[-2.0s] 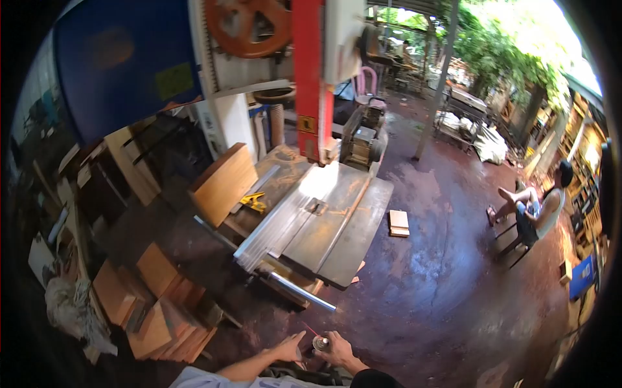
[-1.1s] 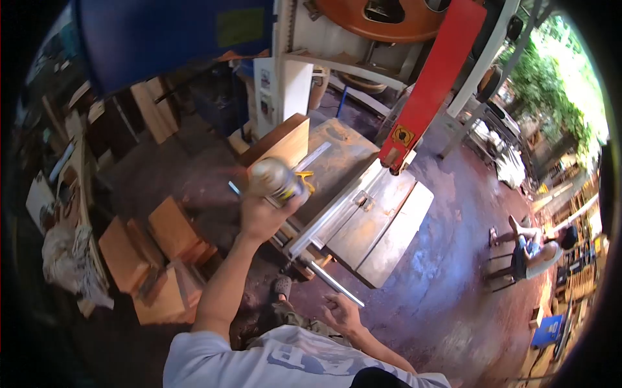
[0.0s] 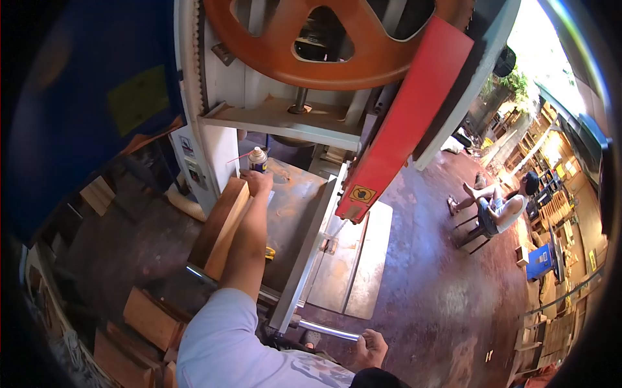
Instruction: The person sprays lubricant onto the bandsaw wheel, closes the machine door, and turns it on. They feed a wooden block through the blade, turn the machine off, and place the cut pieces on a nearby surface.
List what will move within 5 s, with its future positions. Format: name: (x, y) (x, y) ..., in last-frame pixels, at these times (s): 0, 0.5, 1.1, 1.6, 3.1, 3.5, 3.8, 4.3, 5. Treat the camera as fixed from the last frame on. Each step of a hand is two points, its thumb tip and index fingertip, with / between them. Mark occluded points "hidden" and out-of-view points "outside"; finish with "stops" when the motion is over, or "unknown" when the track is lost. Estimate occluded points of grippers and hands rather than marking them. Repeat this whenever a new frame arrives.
WD-40 spray can: (258, 165) (257, 171) (257, 179) (266, 172) (325, 53) (328, 56) (328, 54) (329, 64) (318, 50)
left hand: (268, 172)/(243, 169) (285, 197)/(254, 191) (269, 176)/(262, 145) (272, 176)/(273, 156) (222, 284)/(202, 279) (221, 280)/(203, 273) stops
right hand: (361, 340)/(366, 333) (362, 326)/(368, 319) (382, 328)/(390, 322) (390, 336)/(400, 327) (305, 33)/outside (306, 34)/outside (307, 33)/outside (308, 46)/outside (301, 34)/outside

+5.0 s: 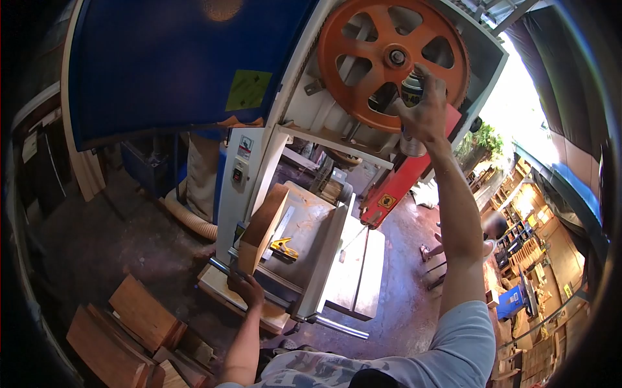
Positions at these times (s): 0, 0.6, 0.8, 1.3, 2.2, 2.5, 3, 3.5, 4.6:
WD-40 spray can: (412, 112) (417, 114) (416, 117) (414, 120) (414, 120) (411, 121) (405, 117) (406, 108) (408, 148)
right hand: (401, 101)/(415, 65) (406, 101)/(423, 69) (403, 104)/(421, 71) (404, 106)/(422, 72) (404, 107)/(422, 74) (401, 108)/(419, 75) (395, 103)/(414, 70) (396, 95)/(413, 60) (401, 133)/(431, 109)

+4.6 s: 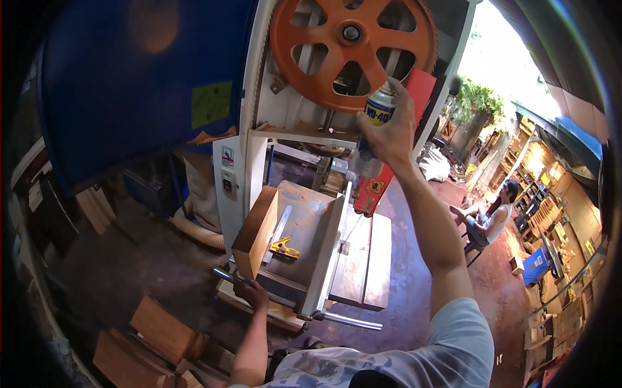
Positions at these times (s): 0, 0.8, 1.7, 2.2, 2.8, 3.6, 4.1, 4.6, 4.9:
WD-40 spray can: (374, 128) (373, 241) (396, 276) (390, 274) (398, 286) (401, 291) (404, 293) (400, 289) (399, 294)
blue bandsaw door: (146, 78) (146, 78) (126, 95) (146, 67) stops
left hand: (251, 282)/(233, 274) (211, 305)/(207, 301) (65, 182)/(52, 172) (114, 206)/(86, 204) (215, 162)/(207, 142) (234, 149)/(226, 136) (250, 164)/(236, 138) (248, 154)/(232, 134) (249, 153)/(232, 131)
right hand: (364, 113)/(391, 79) (360, 247)/(375, 211) (397, 269)/(419, 250) (388, 269)/(411, 246) (395, 281)/(417, 260) (399, 287)/(420, 267) (402, 288)/(422, 269) (397, 285)/(416, 263) (397, 289)/(415, 268)

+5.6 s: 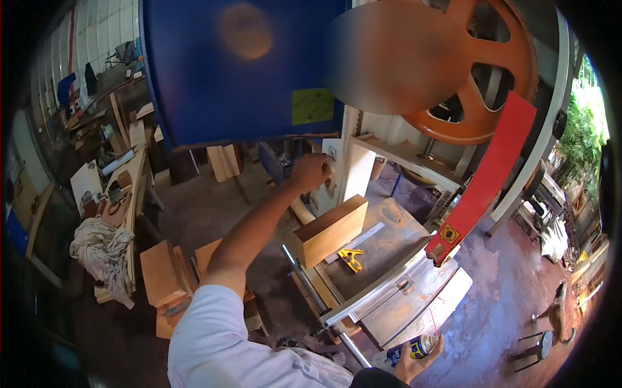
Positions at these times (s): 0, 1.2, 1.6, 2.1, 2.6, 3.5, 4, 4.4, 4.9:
WD-40 spray can: (406, 352) (403, 335) (416, 355) (412, 335) (382, 299) (410, 196) (420, 160) stops
blue bandsaw door: (243, 68) (243, 68) (243, 68) (243, 74) (246, 85) (249, 66) (251, 71) stops
left hand: (324, 171)/(326, 156) (245, 173)/(242, 146) (247, 128)/(224, 106) (168, 112)/(156, 114) (167, 121)/(157, 123) stops
right hand: (404, 344)/(440, 336) (398, 331)/(433, 318) (410, 352)/(445, 343) (403, 331)/(443, 322) (371, 297)/(410, 284) (400, 183)/(446, 173) (421, 138)/(461, 129) (420, 131)/(459, 122) (420, 131)/(459, 124)

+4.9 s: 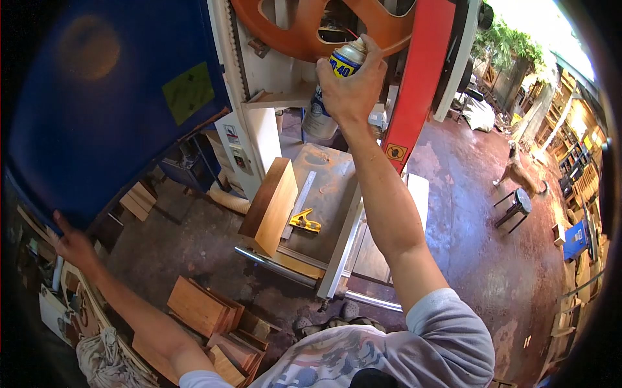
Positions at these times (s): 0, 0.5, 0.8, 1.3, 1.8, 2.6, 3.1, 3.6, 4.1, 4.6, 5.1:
WD-40 spray can: (334, 87) (334, 92) (335, 87) (332, 87) (335, 84) (378, 67) (385, 36) (376, 31) (379, 35) (359, 21) (359, 18)
blue bandsaw door: (109, 95) (108, 93) (108, 92) (106, 94) (105, 91) (98, 58) (93, 52) (96, 41) (98, 44) (103, 42) (89, 58)
left hand: (57, 210)/(52, 217) (55, 211)/(53, 213) (57, 211)/(55, 213) (56, 214)/(51, 217) (56, 215)/(50, 224) (57, 220)/(48, 223) (64, 241)/(50, 261) (78, 261)/(60, 278) (86, 261)/(70, 279) (74, 252)/(55, 270) (73, 262)/(54, 284)
right hand: (323, 62)/(366, 39) (324, 67)/(365, 40) (324, 63)/(369, 38) (319, 65)/(362, 40) (320, 63)/(365, 39) (364, 45)/(422, 32) (375, 10)/(427, 12) (370, 3)/(416, 4) (370, 7)/(419, 0) outside/(402, 2) outside/(399, 0)

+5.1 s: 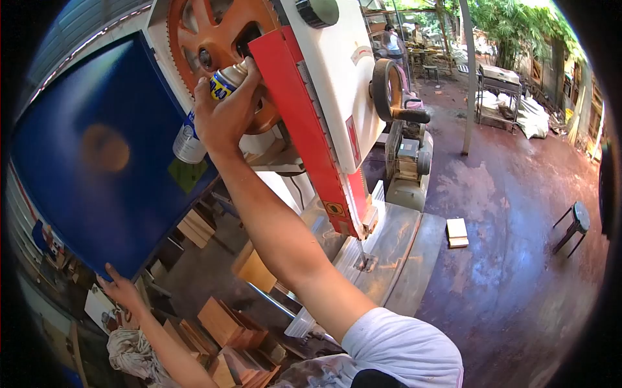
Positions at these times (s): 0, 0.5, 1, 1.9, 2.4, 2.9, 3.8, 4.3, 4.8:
WD-40 spray can: (209, 112) (209, 111) (215, 145) (246, 161) (242, 156) (242, 158) stops
blue bandsaw door: (109, 155) (112, 153) (111, 155) (144, 171) (147, 165) (144, 165) (140, 170) (137, 175) (134, 179)
left hand: (106, 264)/(95, 273) (106, 263)/(98, 268) (105, 261)/(97, 268) (108, 246)/(105, 245) (108, 245)/(105, 243) (108, 244)/(104, 242) stops
right hand: (205, 81)/(253, 58) (207, 79)/(257, 56) (199, 137)/(232, 96) (235, 140)/(242, 105) (230, 133)/(238, 99) (228, 138)/(239, 102) (228, 142)/(237, 105) unknown

